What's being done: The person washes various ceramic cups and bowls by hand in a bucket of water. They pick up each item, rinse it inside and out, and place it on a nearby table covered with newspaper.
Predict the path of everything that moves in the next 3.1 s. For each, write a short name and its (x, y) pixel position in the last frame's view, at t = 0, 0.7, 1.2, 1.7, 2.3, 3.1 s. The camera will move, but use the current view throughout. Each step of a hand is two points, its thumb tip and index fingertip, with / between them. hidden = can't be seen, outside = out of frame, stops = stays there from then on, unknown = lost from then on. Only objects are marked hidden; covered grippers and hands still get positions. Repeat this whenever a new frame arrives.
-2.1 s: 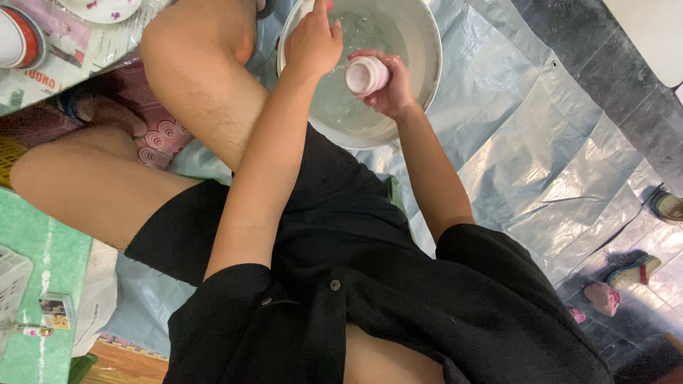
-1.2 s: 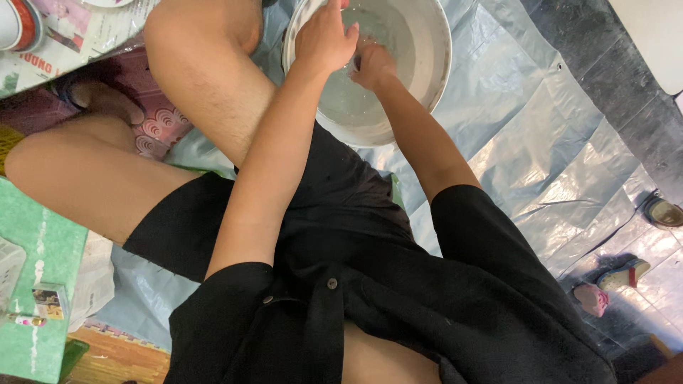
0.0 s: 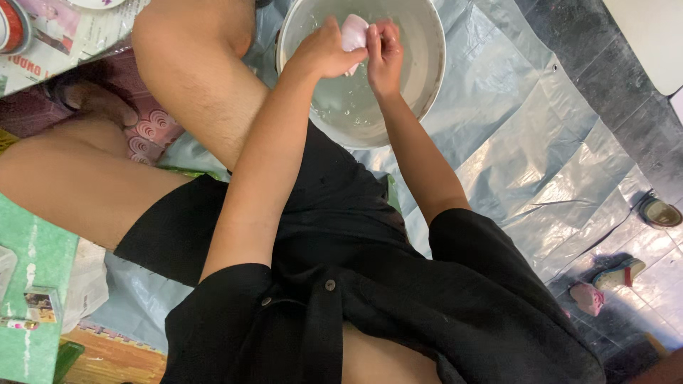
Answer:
small pink ceramic cup: (353, 37) (345, 40) (347, 26) (310, 33) (231, 47) outside
left hand: (363, 56)/(331, 33) (352, 55)/(326, 37) (347, 39)/(334, 10) unknown
right hand: (372, 30)/(368, 42) (414, 13)/(381, 18) (407, 13)/(378, 11) (401, 18)/(369, 11) (327, 99)/(327, 70) outside

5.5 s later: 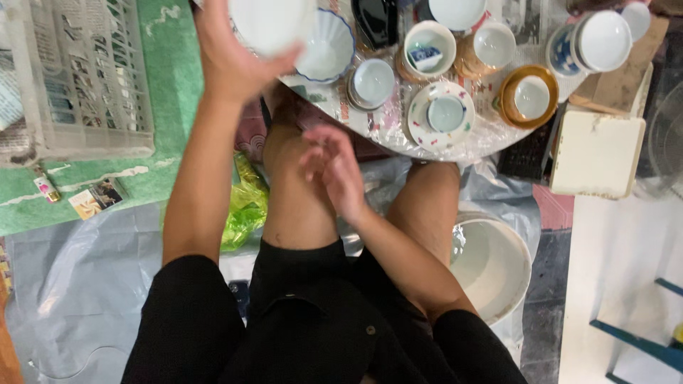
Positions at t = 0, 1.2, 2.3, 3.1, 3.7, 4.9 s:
plain white saucer: (272, 17) (518, 264) (502, 230) (516, 244) (537, 236) (511, 238)
left hand: (299, 49)/outside (542, 240)/(552, 227) (502, 232)/(504, 212) (517, 243)/(514, 236) (477, 228)/(489, 218) (519, 239)/(503, 223)
right hand: (337, 160)/(319, 129) (529, 265)/(528, 259) (509, 229)/(503, 227) (528, 248)/(523, 240) (538, 246)/(546, 238) (524, 243)/(520, 233)

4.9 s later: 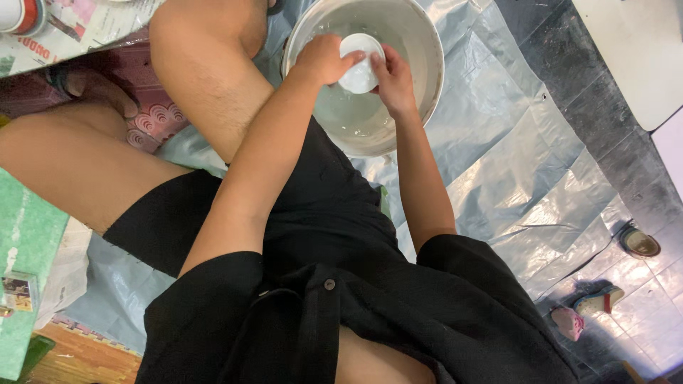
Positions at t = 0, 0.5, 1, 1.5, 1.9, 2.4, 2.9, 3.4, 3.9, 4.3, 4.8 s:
plain white saucer: (361, 63) (371, 62) (378, 60) (384, 45) (360, 40) (353, 51) (374, 45) (370, 57) (362, 67) (361, 66) (352, 54)
left hand: (361, 58)/(341, 55) (371, 60)/(362, 33) (376, 51)/(369, 43) (344, 74)/(340, 55) (342, 69)/(340, 60) (329, 59)/(327, 41) (363, 42)/(361, 15) (362, 48)/(367, 25) (333, 83)/(343, 62) (338, 84)/(338, 57) (345, 62)/(325, 31)
right hand: (374, 55)/(369, 46) (382, 47)/(375, 43) (385, 54)/(385, 44) (393, 52)/(391, 38) (371, 37)/(371, 27) (363, 45)/(363, 36) (387, 37)/(385, 17) (384, 45)/(380, 29) (381, 70)/(367, 58) (366, 57)/(368, 41) (361, 49)/(360, 39)

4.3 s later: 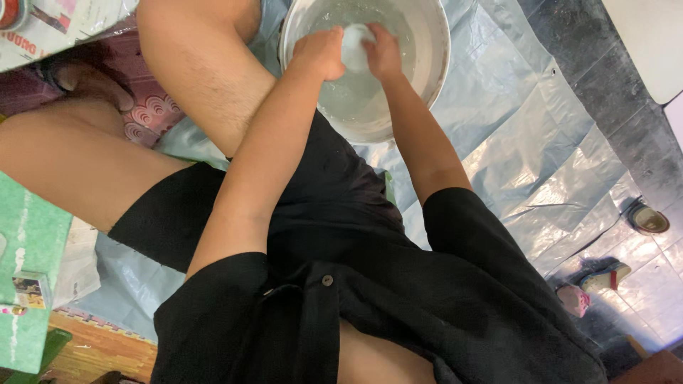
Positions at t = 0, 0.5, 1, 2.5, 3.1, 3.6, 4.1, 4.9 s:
plain white saucer: (357, 47) (347, 34) (365, 30) (351, 39) (376, 30) (379, 37) (392, 22) (359, 34)
left hand: (333, 68)/(333, 38) (341, 44)/(317, 11) (362, 38)/outside (340, 45)/(322, 13) (367, 40)/outside (370, 46)/(373, 2) (346, 70)/(356, 22) (335, 65)/(341, 43)
right hand: (363, 37)/(364, 20) (357, 29)/(355, 17) (370, 20)/(372, 7) (365, 31)/(360, 24) (392, 28)/(392, 3) (394, 38)/(393, 12) (409, 30)/(403, 11) (367, 32)/(366, 22)

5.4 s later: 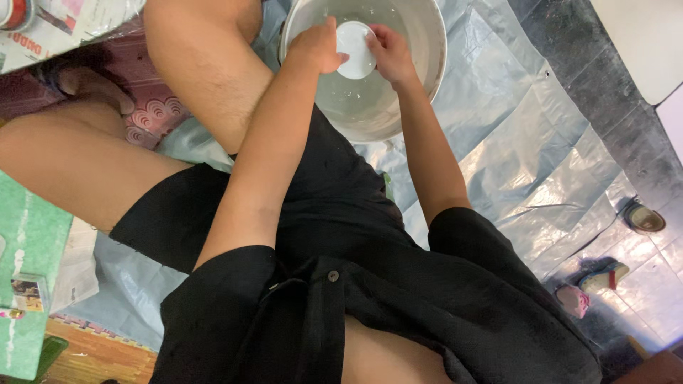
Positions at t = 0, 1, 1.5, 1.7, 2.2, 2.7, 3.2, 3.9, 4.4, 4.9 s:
plain white saucer: (354, 50) (365, 36) (367, 32) (377, 29) (383, 31) (388, 40) (349, 1) outside outside outside
left hand: (344, 58)/(328, 20) (359, 46)/outside (341, 46)/(355, 3) (328, 49)/(342, 12) (338, 51)/(345, 27) (370, 64)/(357, 70) (333, 28)/(332, 41) outside outside outside
right hand: (369, 34)/(363, 27) (378, 27)/(374, 9) (379, 29)/(380, 14) (391, 36)/(386, 18) (394, 38)/(393, 22) (405, 34)/(409, 15) (408, 13)/outside (125, 121)/(81, 34) (29, 269)/outside (17, 258)/outside

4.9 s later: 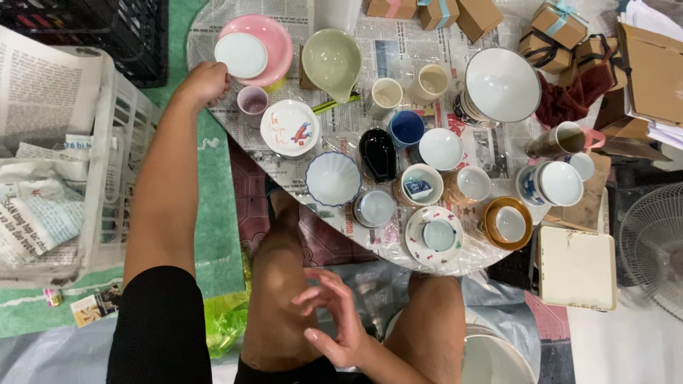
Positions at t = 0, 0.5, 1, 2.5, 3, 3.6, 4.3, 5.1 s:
white saucer with red and blue painting: (289, 127) (289, 127) (294, 126) (507, 381) (466, 324) (492, 343) (509, 353) (515, 343)
left hand: (223, 70)/(228, 84) (254, 76)/(242, 73) (299, 164)/(297, 89) outside (527, 362)/(535, 364) (507, 350)/(503, 329) (530, 379)/(529, 361) (488, 349)/(494, 336)
right hand: (310, 332)/(324, 277) (312, 322)/(327, 275) (311, 317)/(326, 273) outside (485, 334)/(490, 331) (514, 356)/(509, 348) (537, 373)/(534, 365) (535, 364)/(543, 361)

